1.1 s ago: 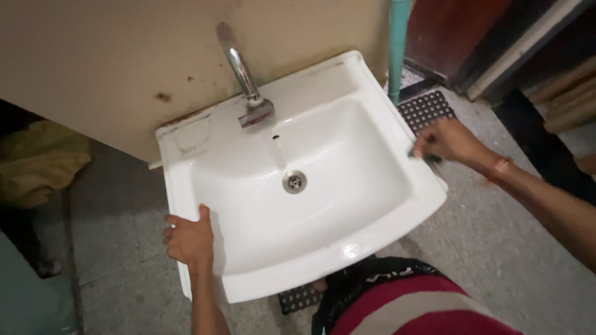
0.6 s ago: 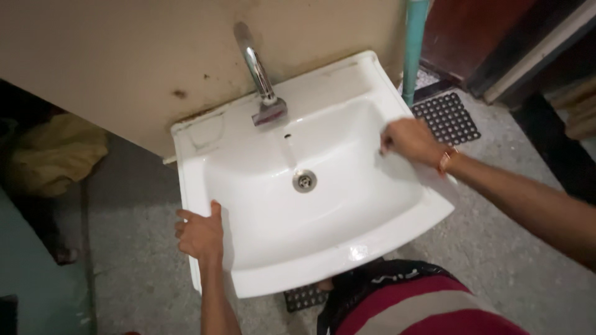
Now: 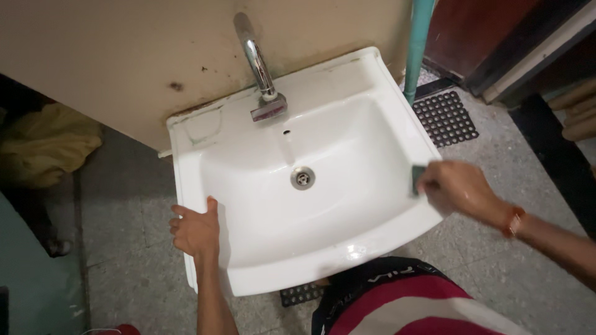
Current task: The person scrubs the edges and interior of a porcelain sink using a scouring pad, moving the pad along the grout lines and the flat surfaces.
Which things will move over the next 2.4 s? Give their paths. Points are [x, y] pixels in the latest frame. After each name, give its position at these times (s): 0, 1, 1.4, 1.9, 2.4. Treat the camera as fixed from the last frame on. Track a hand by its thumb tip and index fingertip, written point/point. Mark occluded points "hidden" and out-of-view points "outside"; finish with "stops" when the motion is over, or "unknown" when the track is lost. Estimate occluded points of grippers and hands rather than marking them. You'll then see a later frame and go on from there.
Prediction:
green scouring pad: [419, 180] [425, 203] [429, 196] [353, 252] [318, 262]
right hand: [427, 189]/[421, 187] [428, 217]/[432, 210] [435, 208]/[439, 207] [361, 261]/[366, 255] [326, 277]/[335, 273]

